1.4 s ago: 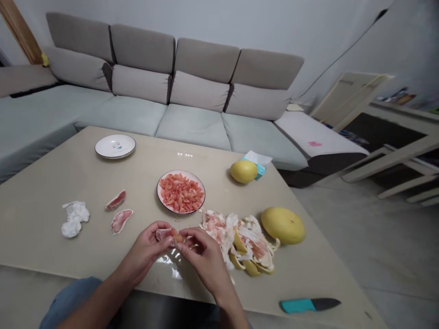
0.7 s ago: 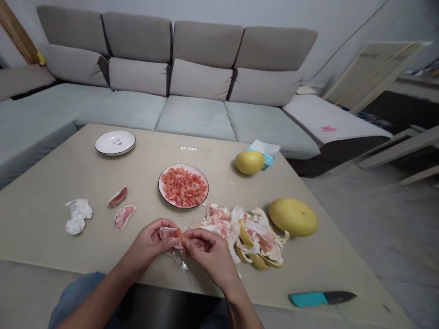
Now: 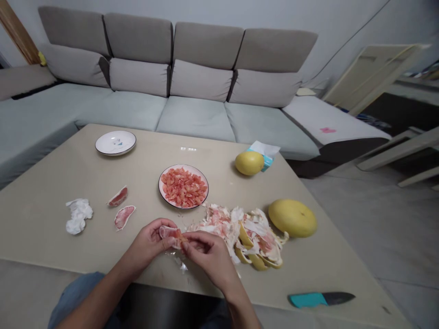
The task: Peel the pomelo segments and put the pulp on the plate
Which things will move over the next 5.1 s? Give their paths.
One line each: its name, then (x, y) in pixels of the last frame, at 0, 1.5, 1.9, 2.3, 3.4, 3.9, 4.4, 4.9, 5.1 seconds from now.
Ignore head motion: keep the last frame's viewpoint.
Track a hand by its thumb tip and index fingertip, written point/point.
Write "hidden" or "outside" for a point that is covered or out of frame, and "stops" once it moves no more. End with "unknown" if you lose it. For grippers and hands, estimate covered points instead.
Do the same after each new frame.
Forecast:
pink pomelo segment with membrane: (171, 236) (172, 234) (173, 234) (169, 225) (173, 230) (181, 237) (182, 241) stops
left hand: (177, 236)/(176, 229) (174, 233)/(173, 225) (172, 232)/(172, 224) (171, 225)/(169, 219) (174, 230)/(171, 224) (180, 238)/(176, 232) (181, 240)/(179, 234) (180, 242)/(180, 241) (182, 242)/(182, 240)
right hand: (181, 243)/(179, 239) (189, 236)/(184, 235) (188, 236)/(185, 239) (205, 204)/(203, 204) (187, 228)/(184, 226) (189, 238)/(184, 238) (187, 243)/(186, 247) (196, 245)/(192, 248) (199, 245)/(195, 249)

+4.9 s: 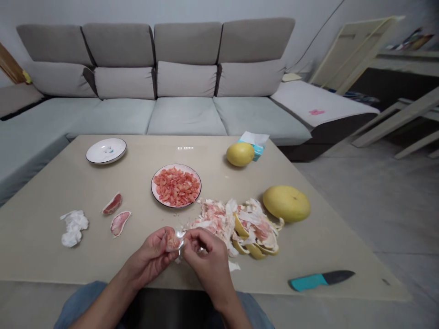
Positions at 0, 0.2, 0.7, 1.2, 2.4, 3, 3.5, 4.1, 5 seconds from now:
pink pomelo segment with membrane: (172, 241) (172, 241) (175, 237) (174, 236) (158, 227) (159, 243) (158, 242) (157, 250) (159, 252)
left hand: (169, 241)/(171, 240) (171, 242)/(172, 240) (170, 231)/(177, 228) (178, 242)/(181, 230) (164, 229)/(162, 224) (174, 241)/(174, 238) (176, 242)/(173, 243) (166, 229)/(171, 223) (168, 231)/(175, 225)
right hand: (187, 242)/(183, 246) (189, 242)/(186, 247) (181, 234)/(178, 241) (182, 242)/(178, 247) (187, 229)/(183, 232) (178, 240)/(177, 245) (180, 243)/(179, 247) (203, 230)/(196, 226) (195, 228)/(188, 224)

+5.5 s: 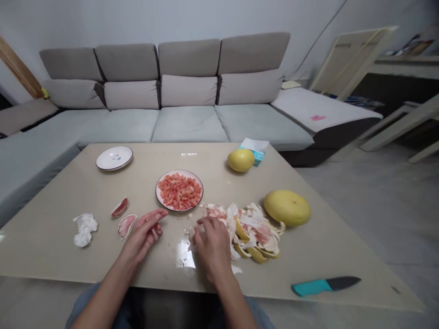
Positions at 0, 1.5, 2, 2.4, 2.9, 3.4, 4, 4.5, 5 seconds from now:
pink pomelo segment with membrane: (154, 233) (172, 230) (174, 234) (177, 239) (180, 241) (177, 243) (175, 241) (175, 237) (176, 235)
left hand: (163, 215)/(166, 210) (178, 237)/(177, 217) (180, 239)/(178, 225) (178, 238)/(182, 231) (181, 241)/(185, 224) (178, 241)/(184, 227) (177, 235)/(182, 223) (181, 238)/(182, 231) (179, 237)/(185, 238)
right hand: (200, 227)/(197, 223) (180, 237)/(176, 237) (184, 238)/(181, 242) (187, 241)/(183, 244) (188, 236)/(184, 239) (199, 236)/(197, 236) (187, 232)/(191, 218) (183, 237)/(183, 242) (193, 231)/(191, 239)

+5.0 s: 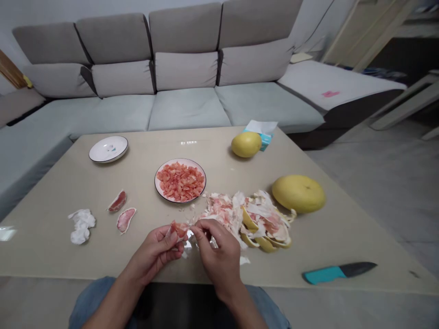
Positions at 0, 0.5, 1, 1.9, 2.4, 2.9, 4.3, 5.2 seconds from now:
pink pomelo segment with membrane: (178, 230) (172, 233) (173, 243) (169, 246) (168, 249) (169, 250) (170, 242) (166, 244)
left hand: (180, 233)/(187, 234) (181, 232)/(184, 225) (175, 226)/(178, 232) (182, 236)/(183, 235) (178, 232)/(181, 234) (179, 232)/(184, 236) (186, 228)/(189, 218) (182, 225)/(181, 228)
right hand: (196, 226)/(194, 235) (200, 224)/(197, 229) (194, 223)/(196, 228) (185, 235)/(192, 239) (197, 225)/(191, 223) (187, 237)/(179, 233) (194, 226)/(193, 231) (204, 223)/(199, 220)

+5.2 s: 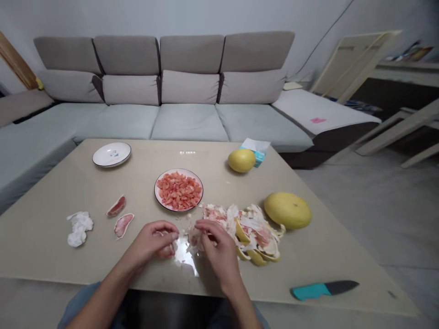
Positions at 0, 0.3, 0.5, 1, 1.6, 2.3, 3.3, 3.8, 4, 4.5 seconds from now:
pink pomelo segment with membrane: (165, 249) hidden hidden hidden (173, 238) (168, 243) (166, 238) (160, 229) (161, 229) (165, 236)
left hand: (181, 231)/(178, 234) (172, 185)/(170, 187) (171, 177)/(170, 178) (170, 200)/(170, 197) (173, 234)/(177, 232) (177, 245)/(176, 242) (170, 236)/(171, 232) (166, 228)/(164, 223) (168, 232)/(168, 226) (168, 232)/(173, 226)
right hand: (200, 231)/(196, 228) (202, 233)/(195, 231) (200, 235)/(198, 240) (200, 231)/(194, 227) (178, 244)/(175, 235) (178, 243)/(176, 244) (189, 225)/(185, 230) (172, 222)/(166, 217) (173, 233)/(168, 231) (179, 237)/(174, 242)

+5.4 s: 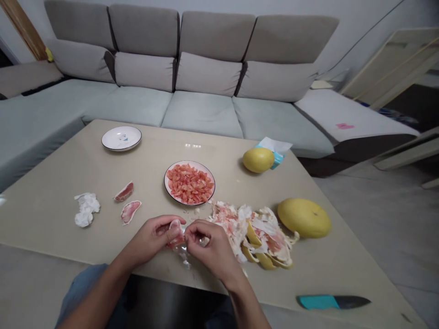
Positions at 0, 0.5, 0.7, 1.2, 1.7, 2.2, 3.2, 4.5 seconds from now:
pink pomelo segment with membrane: (176, 233) (180, 233) (182, 237) (186, 247) (187, 245) (179, 230) (189, 242) (187, 243)
left hand: (182, 227)/(187, 222) (180, 232)/(184, 226) (184, 244)/(183, 234) (183, 246)/(185, 245) (181, 243)/(185, 242) (191, 238)/(189, 227) (191, 249)/(187, 235) (187, 246)/(195, 233)
right hand: (190, 239)/(185, 243) (191, 229)/(192, 236) (194, 228)/(194, 235) (201, 222)/(201, 233) (197, 239)/(191, 236) (192, 226)/(188, 229) (203, 225)/(200, 228) (212, 220)/(205, 212)

